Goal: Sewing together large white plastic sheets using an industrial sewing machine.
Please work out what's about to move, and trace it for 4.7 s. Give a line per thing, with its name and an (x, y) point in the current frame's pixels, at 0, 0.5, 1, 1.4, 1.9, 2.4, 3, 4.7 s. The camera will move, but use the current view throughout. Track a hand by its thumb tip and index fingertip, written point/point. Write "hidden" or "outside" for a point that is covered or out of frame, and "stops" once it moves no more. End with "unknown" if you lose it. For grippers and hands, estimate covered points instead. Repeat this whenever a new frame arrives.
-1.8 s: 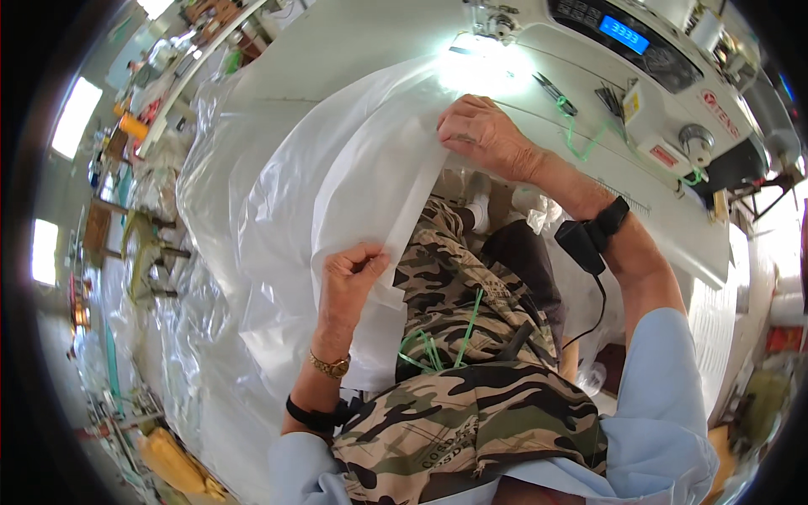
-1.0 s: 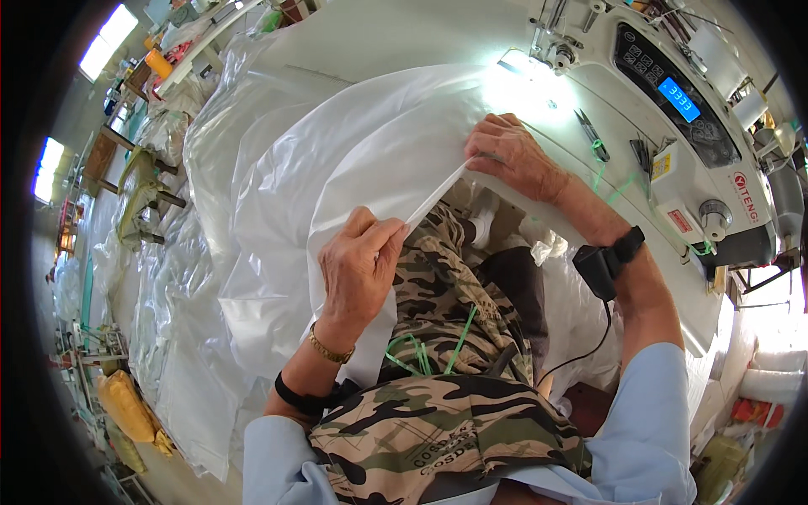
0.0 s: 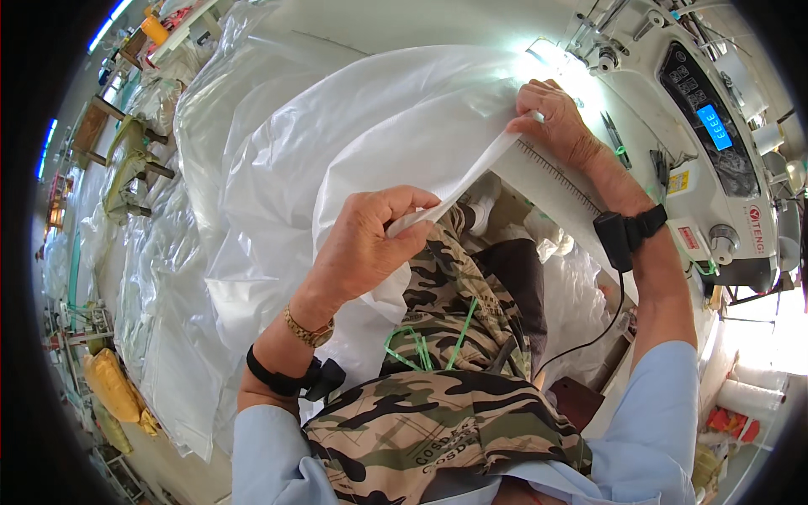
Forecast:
large white plastic sheet: (353, 164) (352, 156) (368, 165) (398, 142) (416, 115) (413, 108) (408, 127) (384, 193)
left hand: (427, 227)/(433, 210) (412, 211)/(420, 196) (437, 251)/(454, 236) (451, 252)/(461, 248) (469, 188)/(466, 189) (518, 120)/(507, 121) (469, 169)/(473, 134) (158, 275)/(194, 233)
right hand: (508, 129)/(533, 114) (523, 103)/(538, 94) (526, 93)/(545, 88) (524, 113)/(546, 103) (514, 117)/(541, 105) (521, 111)/(536, 111) (553, 89)/(560, 81) (524, 277)/(533, 269)

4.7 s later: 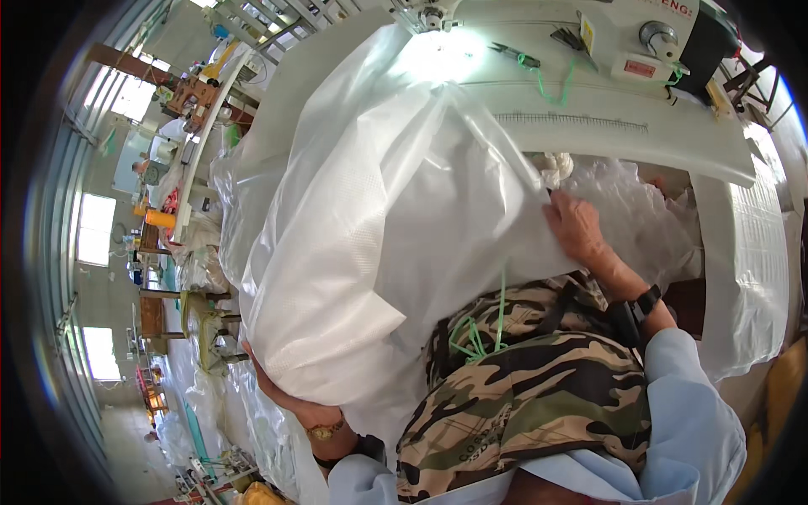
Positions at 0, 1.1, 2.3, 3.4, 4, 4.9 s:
large white plastic sheet: (372, 221) (384, 220) (376, 285) (384, 256) (401, 221) (394, 233)
left hand: (251, 353)/(266, 317) (260, 325)/(262, 324) (412, 348)/(400, 346) (226, 344)/(224, 343) (358, 274)/(361, 273) (371, 269)/(366, 277)
right hand: (542, 215)/(547, 204) (378, 280)/(378, 293) (294, 308)/(322, 319) (421, 339)/(429, 343) (405, 304)/(414, 295) (445, 320)/(453, 320)

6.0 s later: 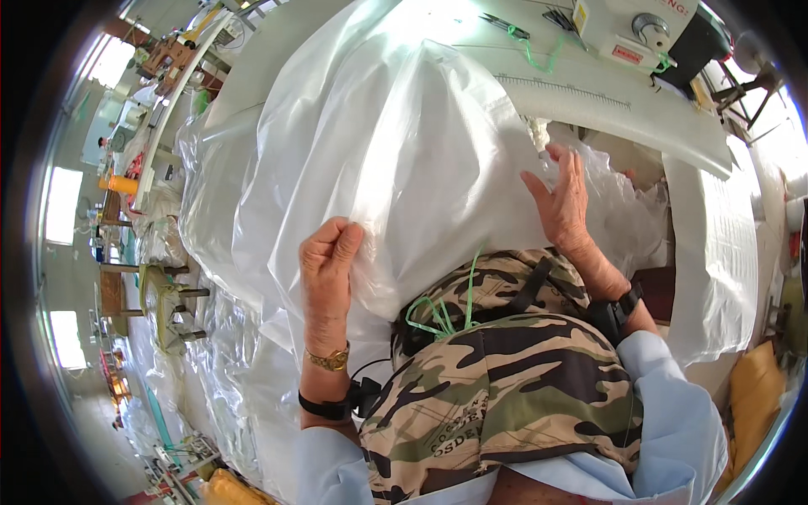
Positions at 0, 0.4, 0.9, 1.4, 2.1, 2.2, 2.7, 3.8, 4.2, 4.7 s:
large white plastic sheet: (379, 177) (361, 192) (311, 206) (336, 185) (293, 146) (307, 160) (317, 199) (311, 218) (306, 203) (325, 174)
left hand: (354, 223)/(361, 240) (337, 201)/(346, 203) (419, 223)/(413, 226) (385, 220)/(378, 241) (352, 237)/(347, 238) (373, 255)/(373, 255) (389, 249)/(390, 243) (372, 230)/(371, 215) (377, 226)/(385, 213) (382, 237)/(387, 226)
right hand: (527, 175)/(543, 157) (528, 207)/(544, 208) (433, 282)/(449, 274) (398, 310)/(400, 293) (298, 216)/(284, 188) (332, 242)/(308, 217) (397, 185)/(399, 176) (394, 161)/(396, 153) (409, 137)/(412, 121) (415, 99)/(414, 74)

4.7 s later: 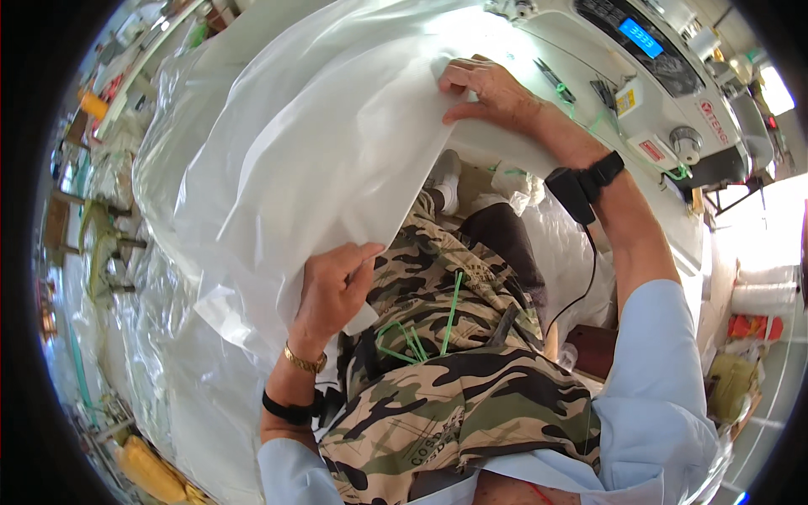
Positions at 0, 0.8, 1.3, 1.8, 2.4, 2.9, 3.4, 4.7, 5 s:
large white plastic sheet: (322, 170) (349, 115) (339, 98) (335, 84) (319, 114) (311, 123) (337, 134) (371, 137) (374, 137)
left hand: (369, 260)/(377, 249) (403, 243)/(404, 241) (424, 160)/(416, 162) (461, 85)/(450, 89) (438, 223)/(427, 177) (359, 248)/(348, 241) (240, 319)/(247, 303) (386, 243)/(379, 218) (386, 186)/(387, 194)
right hand: (444, 118)/(453, 91) (455, 87)/(474, 67) (448, 108)/(469, 62) (460, 91)/(466, 52) (469, 85)/(468, 51) (480, 88)/(496, 79) (468, 108)/(485, 109) (388, 297)/(393, 278) (451, 190)/(466, 159)

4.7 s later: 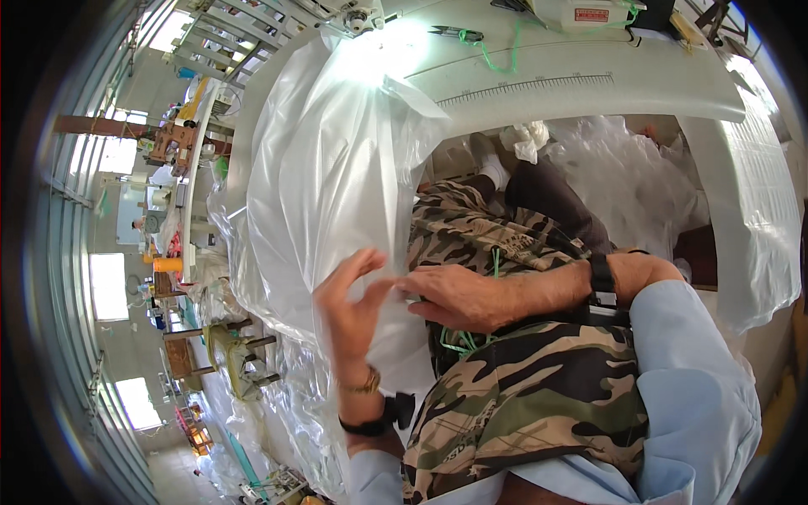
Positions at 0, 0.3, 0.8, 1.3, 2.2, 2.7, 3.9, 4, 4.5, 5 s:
large white plastic sheet: (335, 202) (335, 201) (331, 185) (328, 194) (339, 188) (324, 208) (312, 186) (317, 193) (316, 217) (298, 216)
left hand: (383, 268)/(372, 253) (365, 227)/(372, 231) (335, 181)/(343, 192) (388, 202)/(391, 208) (386, 187)/(390, 194) (418, 179)/(403, 130) (391, 127)/(382, 133) (398, 150)/(390, 156) (396, 158)/(398, 167) (405, 167)/(409, 177)
right hand: (413, 305)/(412, 289) (423, 196)/(422, 163) (407, 132)/(412, 140) (408, 206)/(414, 209) (438, 147)/(448, 130) (418, 119)/(420, 111) (374, 220)/(356, 207) (401, 250)/(387, 243) (403, 135)/(386, 131) (415, 156)/(406, 154)

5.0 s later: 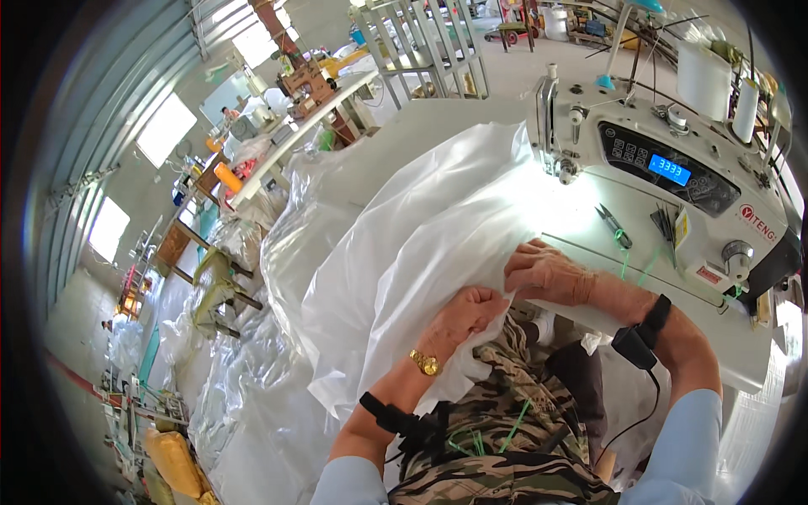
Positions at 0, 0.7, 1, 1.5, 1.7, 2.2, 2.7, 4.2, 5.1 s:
large white plastic sheet: (398, 271) (427, 250) (434, 246) (444, 254) (446, 251) (453, 244) (444, 239) (445, 231) (456, 252)
left hand: (507, 300)/(504, 309) (507, 301)/(505, 266) (502, 299)/(503, 270) (497, 295)/(507, 275) (505, 296)/(510, 278) (513, 294)/(519, 281) (522, 249)/(523, 247) (532, 221)/(528, 220) (398, 190)/(401, 179)
right hand: (521, 299)/(516, 292) (512, 296)/(511, 289) (510, 297)/(513, 287) (518, 268)/(530, 254) (521, 258)/(531, 241) (527, 243)/(544, 219) (538, 232)/(549, 212) (547, 226)/(549, 219) (550, 229)/(552, 211)

